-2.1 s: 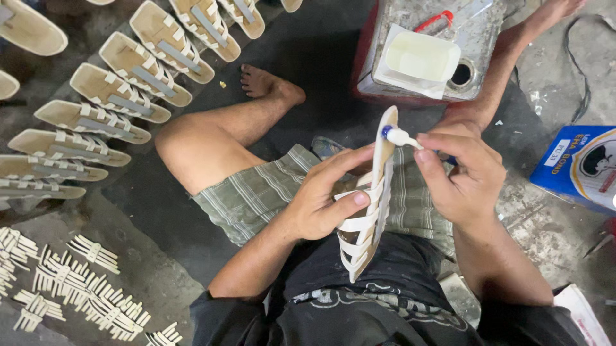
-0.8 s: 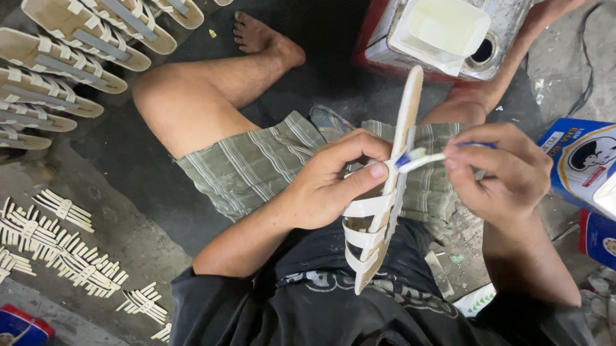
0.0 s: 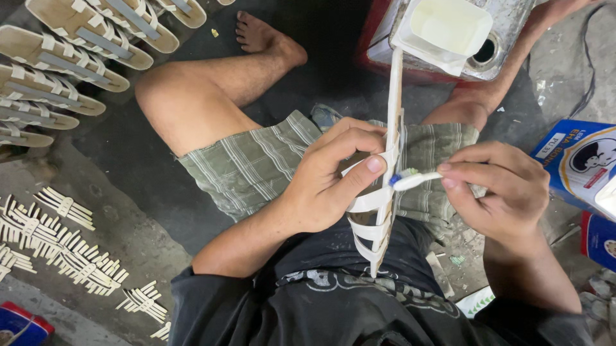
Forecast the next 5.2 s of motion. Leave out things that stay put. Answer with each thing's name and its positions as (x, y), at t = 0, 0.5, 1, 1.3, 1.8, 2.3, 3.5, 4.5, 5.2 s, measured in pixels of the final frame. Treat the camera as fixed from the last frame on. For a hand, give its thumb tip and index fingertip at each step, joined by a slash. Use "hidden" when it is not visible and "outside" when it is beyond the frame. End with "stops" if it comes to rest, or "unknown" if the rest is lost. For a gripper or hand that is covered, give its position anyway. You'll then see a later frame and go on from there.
white and blue toothbrush: (439, 174) (449, 137) (470, 51) (477, 103) (428, 158) (429, 175) (427, 188) (442, 196) (436, 200)
white strappy sandal with tan sole: (385, 178) (388, 188) (372, 160) (364, 139) (384, 141) (382, 134) (381, 132) (388, 138) (388, 141)
left hand: (380, 164)/(380, 158) (380, 165)/(389, 162) (347, 151)/(363, 133) (358, 156)/(357, 148) (379, 172)/(378, 159) (377, 170)/(375, 158) (376, 165)/(376, 156) (381, 172)/(378, 164) (379, 170)/(377, 162)
right hand: (442, 169)/(451, 167) (452, 138)/(455, 132) (480, 55)/(478, 46) (487, 108)/(487, 97) (430, 160)/(435, 153) (432, 173)/(436, 164) (430, 186)/(436, 179) (442, 193)/(446, 187) (442, 197)/(446, 190)

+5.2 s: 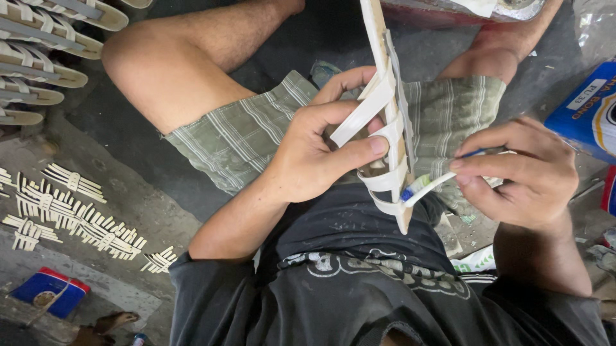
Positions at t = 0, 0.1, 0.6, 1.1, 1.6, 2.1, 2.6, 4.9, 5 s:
white and blue toothbrush: (450, 174) (451, 172) (447, 189) (442, 112) (550, 28) (564, 31) (566, 90) (510, 118) (501, 113)
white strappy sandal with tan sole: (390, 111) (390, 111) (388, 115) (363, 112) (424, 108) (484, 99) (487, 112) hidden hidden
left hand: (378, 148)/(377, 136) (382, 146)/(378, 137) (373, 141)/(370, 138) (361, 150)/(353, 125) (438, 153)/(429, 91) (424, 162)/(540, 64) (444, 167)/(477, 2) unknown
right hand: (458, 170)/(462, 162) (457, 169)/(463, 162) (451, 186)/(452, 177) (455, 117)/(459, 104) (504, 73)/(488, 46) (493, 73)/(512, 29) (545, 91)/(543, 79) (486, 99)/(496, 108) (466, 100)/(480, 107)

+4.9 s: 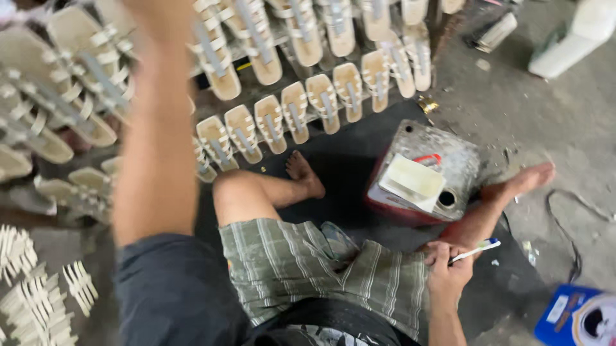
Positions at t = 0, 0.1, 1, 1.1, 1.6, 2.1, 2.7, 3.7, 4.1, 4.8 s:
white and blue toothbrush: (464, 255) (452, 244) (412, 213) (426, 190) (441, 169) (378, 216) (387, 216) (393, 225) (385, 232) (392, 223)
white strappy sandal with tan sole: hidden (293, 27) (347, 213) (341, 214) (335, 190) (346, 180) (354, 182) (354, 203) (353, 202) (356, 228)
right hand: (445, 239)/(453, 247) (429, 232)/(438, 239) (408, 217)/(424, 208) (427, 197)/(436, 188) (448, 174)/(449, 168) (382, 222)/(383, 213) (390, 219)/(393, 212) (392, 225)/(398, 221) (384, 233)/(391, 228) (392, 222)/(397, 214)

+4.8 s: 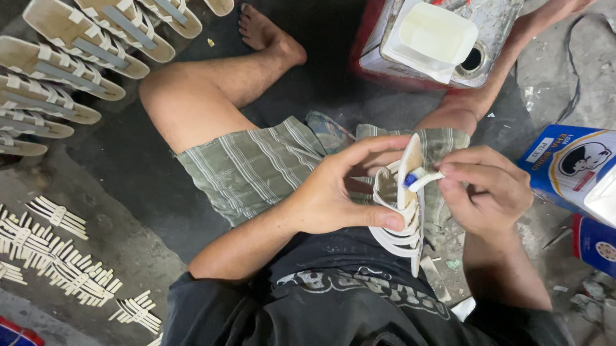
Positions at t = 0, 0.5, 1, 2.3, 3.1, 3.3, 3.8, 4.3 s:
white and blue toothbrush: (441, 175) (480, 201) (437, 150) (441, 169) (427, 150) (389, 202) (423, 169) (480, 50)
white strappy sandal with tan sole: (408, 204) (406, 199) (392, 194) (384, 188) (383, 198) (352, 179) (342, 173) (352, 173)
left hand: (398, 225)/(404, 139) (390, 184)/(400, 127) (383, 164)/(394, 122) (378, 156)/(384, 110) (362, 156)/(380, 117) (314, 122)/(344, 104) (317, 107)/(367, 122) (335, 131)/(356, 115)
right hand: (439, 172)/(451, 165) (492, 198)/(485, 185) (438, 152)/(446, 142) (442, 166)/(455, 164) (433, 156)/(440, 149) (397, 202)/(399, 194) (424, 176)/(423, 165) (475, 47)/(476, 41)

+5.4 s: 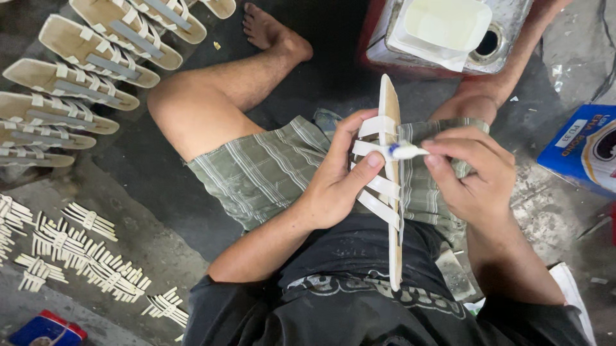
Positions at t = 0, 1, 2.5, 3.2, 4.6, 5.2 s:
white and blue toothbrush: (428, 152) (440, 159) (500, 40) (424, 156) (469, 126) (497, 64)
white strappy sandal with tan sole: (389, 179) (389, 177) (370, 215) (383, 171) (394, 191) (357, 154)
left hand: (379, 157)/(376, 114) (379, 156)/(371, 111) (353, 215)/(358, 144) (382, 182)/(357, 104) (382, 222)/(368, 123) (355, 175)/(321, 104)
right hand: (429, 152)/(432, 145) (438, 157)/(445, 152) (476, 29)/(476, 27) (427, 158)/(429, 149) (458, 122)/(469, 116) (500, 59)/(502, 61)

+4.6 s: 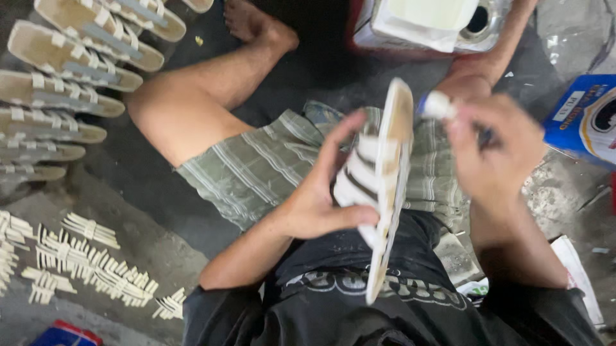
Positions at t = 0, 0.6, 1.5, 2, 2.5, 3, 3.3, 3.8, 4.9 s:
white and blue toothbrush: (460, 116) (489, 48) (421, 167) (420, 176) (420, 177) (429, 182) (425, 174) (417, 167) (508, 145)
white strappy sandal with tan sole: (385, 187) (347, 150) (353, 135) (348, 135) (342, 134) (352, 133) (356, 134) (327, 113) (403, 126)
left hand: (374, 220)/(356, 119) (345, 173)/(307, 101) (367, 187)/(302, 94) (369, 191)/(296, 99) (365, 191)/(287, 101) (368, 185)/(300, 97) (369, 185)/(308, 94) (354, 158)/(277, 88) (399, 147)/(395, 97)
right hand: (448, 112)/(460, 105) (491, 42)/(494, 44) (424, 166)/(428, 159) (421, 170)/(425, 164) (423, 175)/(427, 167) (431, 181)/(434, 173) (429, 174)/(433, 166) (425, 170)/(424, 160) (467, 145)/(485, 126)

